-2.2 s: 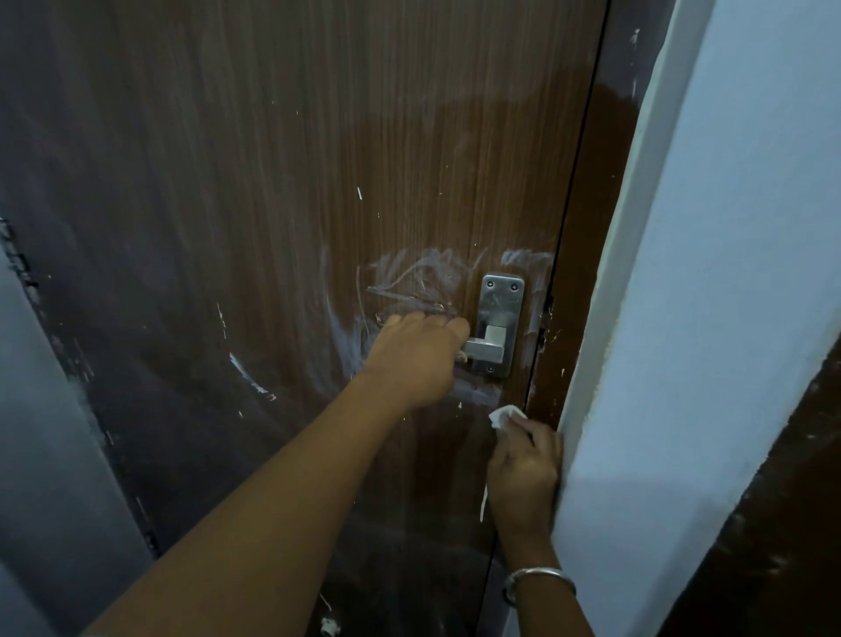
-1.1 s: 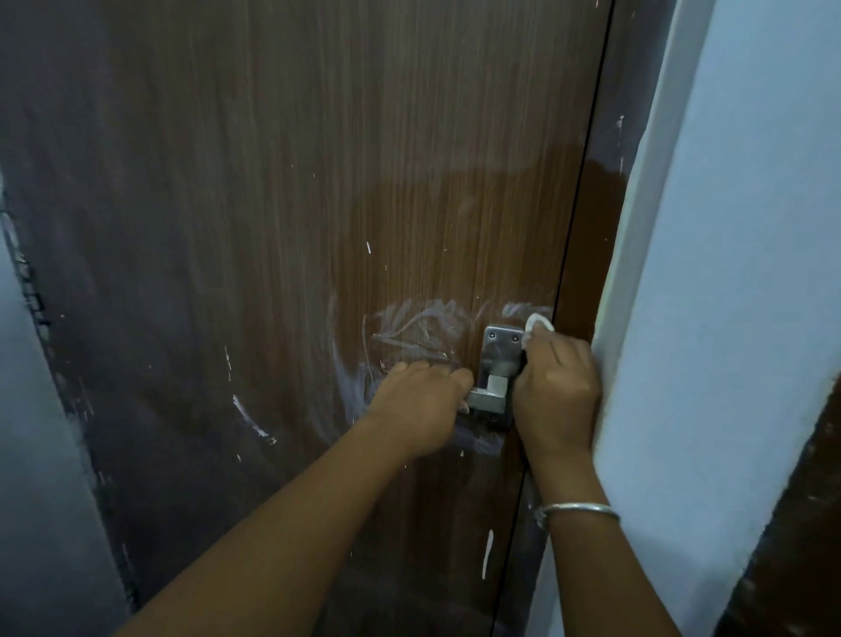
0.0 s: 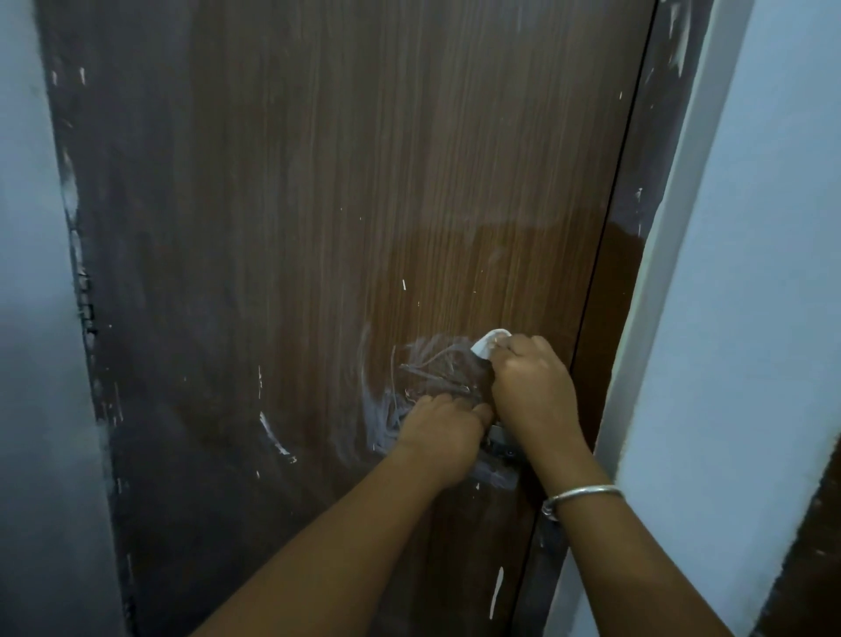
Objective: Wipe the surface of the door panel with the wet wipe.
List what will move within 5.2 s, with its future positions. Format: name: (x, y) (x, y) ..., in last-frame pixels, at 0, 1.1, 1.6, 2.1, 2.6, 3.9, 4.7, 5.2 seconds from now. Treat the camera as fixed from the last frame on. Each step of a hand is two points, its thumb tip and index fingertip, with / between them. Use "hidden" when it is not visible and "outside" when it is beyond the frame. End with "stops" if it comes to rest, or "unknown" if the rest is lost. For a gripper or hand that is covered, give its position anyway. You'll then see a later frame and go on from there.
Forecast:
white wet wipe: (490, 343) (363, 328) (352, 337) (427, 356) (479, 362) (478, 377) (496, 372) (498, 374)
left hand: (472, 426)/(483, 409) (346, 427)/(354, 373) (343, 408)/(354, 345) (312, 407)/(338, 346) (331, 423)/(359, 358) (431, 412)/(445, 369) (489, 386)/(497, 369) (487, 376)/(480, 386)
right hand: (502, 380)/(502, 359) (362, 375)/(361, 369) (346, 385)/(341, 331) (367, 411)/(429, 360) (408, 391)/(487, 348) (488, 395)/(493, 382) (510, 415)/(513, 403) (507, 419)/(503, 412)

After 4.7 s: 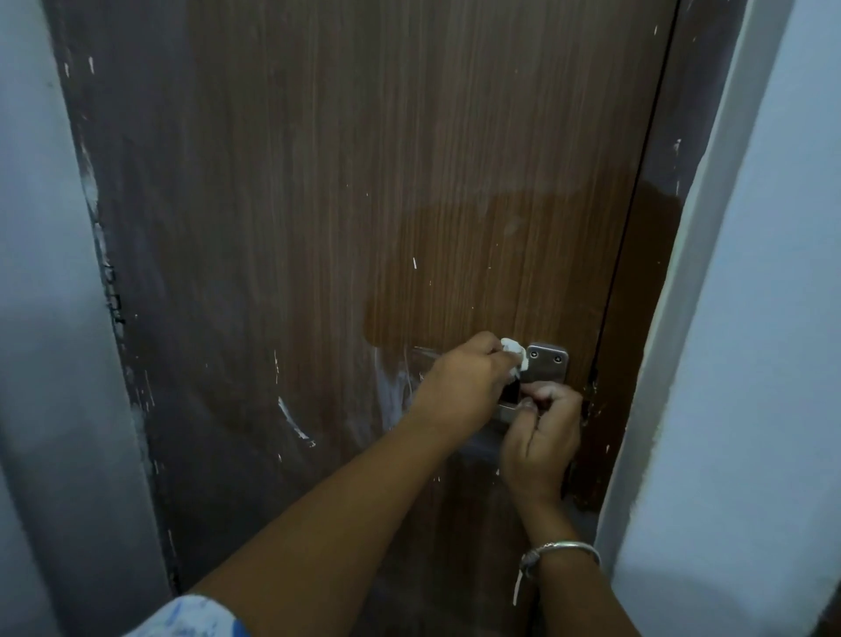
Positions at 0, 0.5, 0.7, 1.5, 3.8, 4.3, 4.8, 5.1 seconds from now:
white wet wipe: (514, 352) (516, 353) (516, 353) (517, 349) (374, 331) (404, 340) (432, 346) (444, 349)
left hand: (507, 366)/(515, 348) (504, 356)/(497, 366) (502, 365)/(493, 372) (509, 356)/(501, 372) (376, 341)/(369, 324) (411, 345)/(404, 342) (435, 352)/(430, 353) (449, 355)/(445, 356)

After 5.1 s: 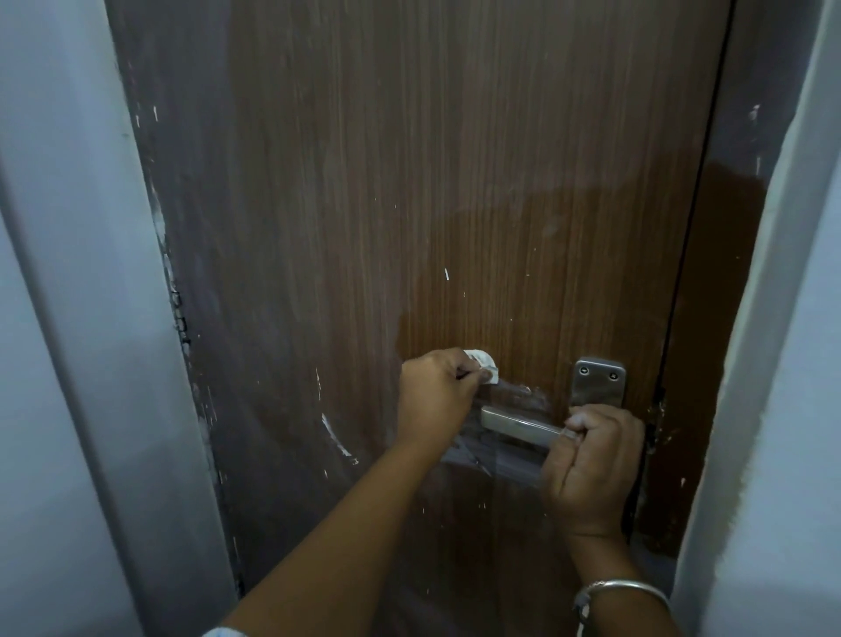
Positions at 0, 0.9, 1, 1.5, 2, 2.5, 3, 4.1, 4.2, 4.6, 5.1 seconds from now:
white wet wipe: (482, 365) (560, 382) (562, 383) (526, 379) (530, 384) (493, 378) (530, 391) (442, 369) (426, 366) (415, 365) (417, 373)
left hand: (487, 372)/(483, 373) (558, 378)/(555, 389) (559, 379)/(558, 389) (529, 376)/(524, 382) (529, 377)/(523, 380) (500, 380)/(483, 374) (533, 388)/(518, 389) (440, 383)/(438, 379) (427, 378)/(425, 377) (418, 370)/(410, 363) (418, 383)/(415, 374)

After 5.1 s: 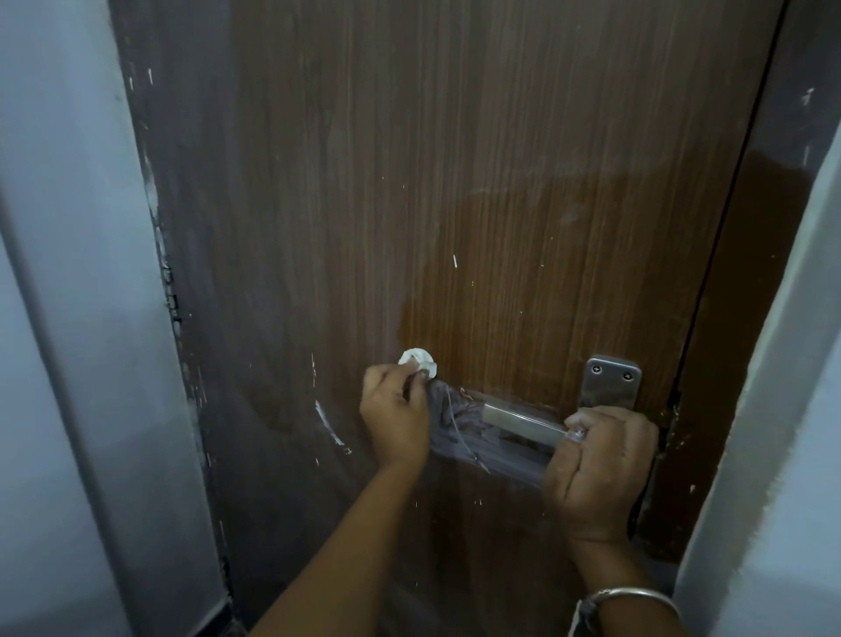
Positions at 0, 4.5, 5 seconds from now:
white wet wipe: (418, 364) (458, 397) (432, 393)
left hand: (418, 374)/(415, 364) (477, 481)/(477, 397) unknown

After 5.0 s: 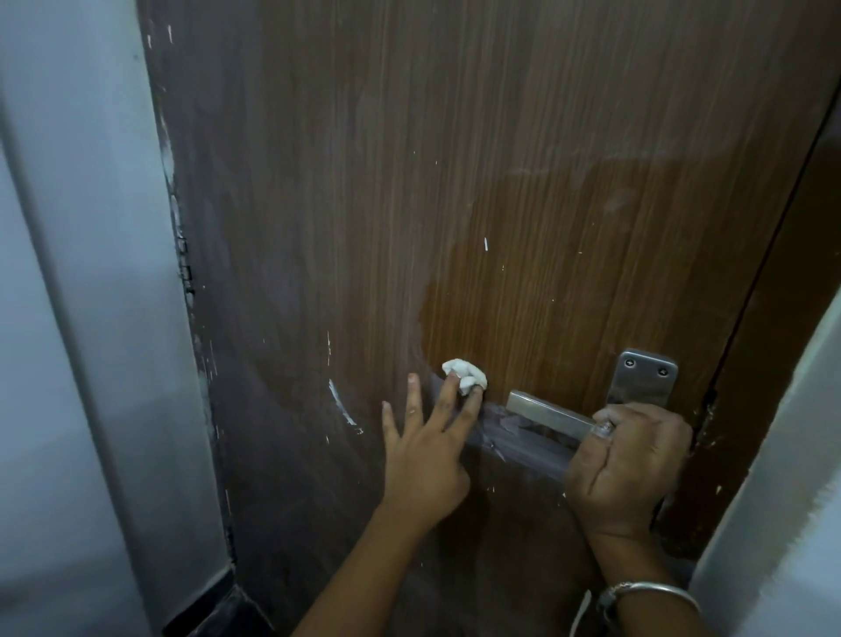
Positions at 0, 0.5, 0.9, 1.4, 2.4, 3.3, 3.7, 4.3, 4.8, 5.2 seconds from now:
white wet wipe: (451, 379) (426, 373) (451, 388) (482, 398) (569, 435) (439, 391) (446, 401) (498, 419) (563, 441) (587, 474)

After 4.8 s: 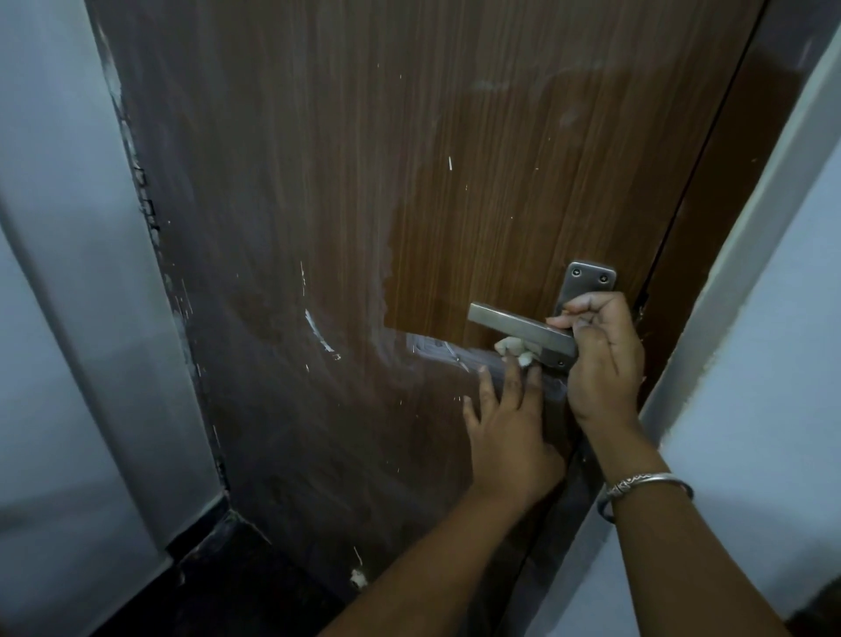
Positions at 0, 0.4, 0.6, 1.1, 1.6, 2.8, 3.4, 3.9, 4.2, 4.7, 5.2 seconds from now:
white wet wipe: (518, 349) (537, 374) (553, 381) (557, 383) (547, 399) (503, 383) (474, 348) (465, 370) (453, 350) (420, 356) (396, 322)
left hand: (548, 442)/(532, 358) (584, 460)/(555, 377) (603, 473)/(583, 395) (601, 488)/(594, 401) (565, 491)/(560, 408) (506, 467)/(504, 393) (484, 432)/(478, 359) (475, 451)/(469, 377) (464, 433)/(456, 360) (440, 433)/(426, 362) (433, 393)/(405, 326)
right hand: (581, 316)/(568, 307) (575, 317)/(564, 307) (574, 317)/(565, 306) (566, 320)/(559, 309) (566, 319)/(560, 309) (569, 321)/(561, 311) (566, 321)/(559, 312) (562, 322)/(557, 312) stops

